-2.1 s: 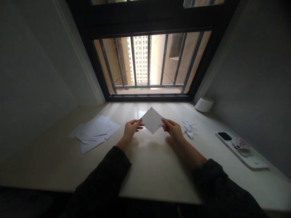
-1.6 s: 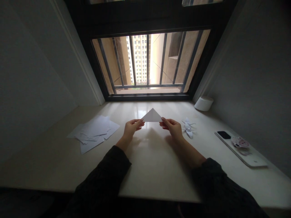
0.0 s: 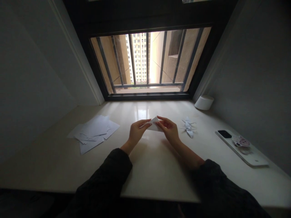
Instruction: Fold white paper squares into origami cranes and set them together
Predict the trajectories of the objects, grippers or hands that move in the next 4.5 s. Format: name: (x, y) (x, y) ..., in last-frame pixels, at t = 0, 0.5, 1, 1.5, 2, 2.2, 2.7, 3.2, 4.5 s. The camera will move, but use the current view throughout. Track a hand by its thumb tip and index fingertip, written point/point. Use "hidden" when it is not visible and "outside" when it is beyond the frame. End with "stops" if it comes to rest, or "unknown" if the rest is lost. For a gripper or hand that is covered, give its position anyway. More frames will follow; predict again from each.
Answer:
left hand: (151, 125)/(151, 120) (153, 126)/(152, 120) (153, 127)/(152, 121) (152, 127)/(150, 122) (152, 130)/(152, 125) (155, 131)/(155, 131) (154, 127)/(154, 131) (152, 123)/(153, 125) (155, 129)/(153, 131)
right hand: (157, 123)/(157, 118) (158, 122)/(158, 119) (159, 122)/(159, 119) (162, 119)/(163, 117) (161, 120)/(162, 117) (158, 122)/(159, 120) (156, 124)/(161, 113) (153, 125)/(155, 129) (160, 120)/(161, 125)

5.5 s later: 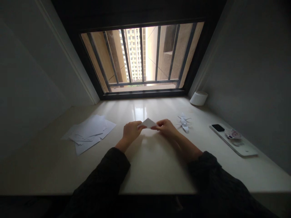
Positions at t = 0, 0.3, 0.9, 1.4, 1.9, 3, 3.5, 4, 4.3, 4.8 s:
white paper square: (148, 124) (149, 115) (147, 117) (146, 118) (144, 120) (147, 120) (144, 118) (147, 114) stops
left hand: (146, 126)/(143, 128) (146, 121)/(140, 114) (142, 118)/(143, 120) (135, 115)/(137, 116) (130, 115)/(134, 117) (142, 119)/(142, 116) (137, 116)/(138, 115) (138, 117)/(138, 117) (140, 117)/(140, 119) (142, 118)/(136, 117)
right hand: (152, 128)/(154, 129) (152, 122)/(152, 126) (149, 125)/(150, 129) (149, 125)/(150, 130) (148, 126)/(149, 131) (149, 127)/(149, 120) (149, 134)/(150, 118) (156, 118)/(155, 120) (156, 118)/(157, 118) (157, 117)/(159, 120)

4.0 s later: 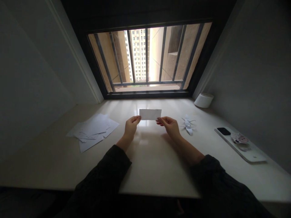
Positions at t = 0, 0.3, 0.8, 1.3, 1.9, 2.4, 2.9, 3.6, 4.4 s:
white paper square: (150, 114) (151, 114) (151, 115) (151, 119) (150, 124) stops
left hand: (141, 117)/(141, 117) (143, 117)/(142, 119) (145, 118)/(139, 117) (143, 116)/(139, 110) (150, 123)/(150, 124) (151, 123)/(149, 118) (150, 121)/(148, 116) (151, 124)/(150, 118) (150, 122)/(150, 122)
right hand: (159, 118)/(158, 120) (160, 118)/(160, 119) (160, 118)/(162, 121) (158, 119)/(160, 117) (155, 122)/(156, 120) (155, 123)/(155, 118) (157, 120)/(157, 116) (157, 121)/(156, 117) (153, 125)/(153, 127)

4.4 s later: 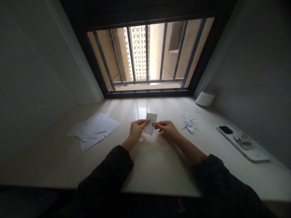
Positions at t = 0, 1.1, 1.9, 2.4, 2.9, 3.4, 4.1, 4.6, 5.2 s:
white paper square: (151, 124) (151, 123) (149, 126) (149, 121) (149, 115) (149, 115) (150, 116) (149, 118) (142, 117)
left hand: (150, 121)/(150, 121) (153, 127)/(152, 130) (147, 129)/(143, 131) (147, 122)/(143, 123) (151, 120)/(152, 122) (143, 114)/(144, 117) (140, 114)/(142, 117) (139, 114)/(141, 116) (132, 113)/(135, 115)
right hand: (154, 124)/(153, 126) (154, 123)/(154, 126) (153, 128)/(159, 131) (155, 123)/(157, 126) (154, 122)/(154, 127) (152, 124)/(152, 127) (153, 123)/(152, 127) (151, 126)/(150, 129) (150, 130)/(152, 134)

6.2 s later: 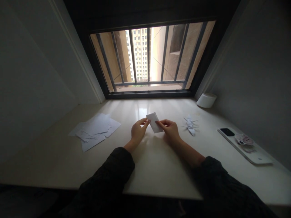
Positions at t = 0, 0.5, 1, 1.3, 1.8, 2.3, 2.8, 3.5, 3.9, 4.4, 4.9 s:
white paper square: (154, 122) (153, 123) (153, 124) (153, 122) (151, 121) (150, 118) (151, 122) (153, 123) (153, 124) (154, 123) (155, 121)
left hand: (150, 121)/(149, 119) (155, 123)/(156, 125) (154, 123)/(156, 125) (147, 121)/(148, 126) (145, 120)/(146, 125) (144, 121)/(144, 124) (151, 122)/(148, 113) (151, 122)/(150, 117) stops
right hand: (158, 122)/(157, 124) (155, 124)/(157, 127) (155, 125)/(157, 128) (160, 120)/(161, 122) (159, 122)/(163, 119) (156, 123)/(156, 121) (156, 123)/(159, 121) (157, 122)/(158, 117) (158, 121)/(159, 116) (156, 123)/(158, 117) (154, 124)/(156, 128)

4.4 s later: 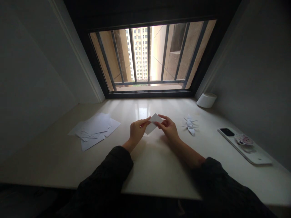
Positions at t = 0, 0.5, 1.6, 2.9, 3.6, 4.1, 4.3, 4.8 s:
left hand: (150, 122)/(150, 117) (151, 122)/(149, 117) (156, 128)/(155, 130) (152, 122)/(151, 124) (144, 117)/(144, 122) (143, 118)/(144, 123) (142, 117)/(145, 120) (151, 121)/(150, 125)
right hand: (156, 123)/(157, 117) (154, 124)/(156, 128) (160, 120)/(161, 124) (154, 125)/(154, 127) stops

